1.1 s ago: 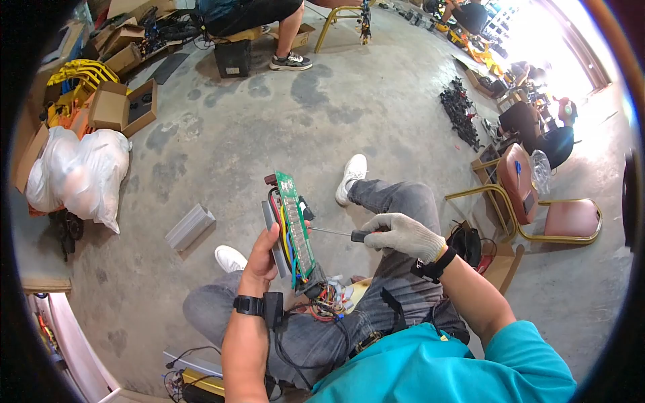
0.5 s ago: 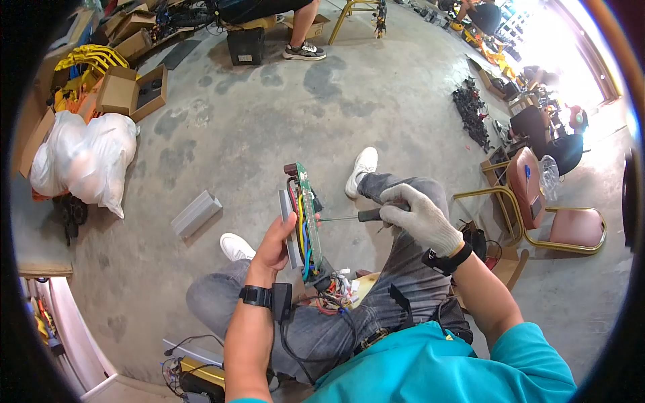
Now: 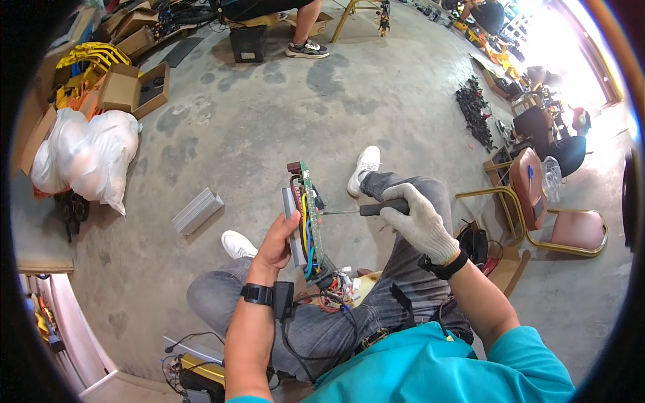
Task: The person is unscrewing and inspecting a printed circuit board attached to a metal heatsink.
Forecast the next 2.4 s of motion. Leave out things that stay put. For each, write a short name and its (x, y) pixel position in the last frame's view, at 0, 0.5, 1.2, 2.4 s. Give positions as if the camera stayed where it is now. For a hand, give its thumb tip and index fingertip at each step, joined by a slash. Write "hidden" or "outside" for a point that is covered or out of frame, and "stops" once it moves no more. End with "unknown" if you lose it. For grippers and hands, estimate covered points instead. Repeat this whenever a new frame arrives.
black-handled screwdriver: (367, 210) (390, 179) (358, 186) (350, 187)
left hand: (292, 212)/(312, 208) (306, 212)/(297, 207) (313, 213)/(296, 207) (314, 215)/(294, 209)
right hand: (385, 216)/(385, 199) (420, 189)/(421, 165) (386, 194)/(386, 168) (374, 197)/(372, 170)

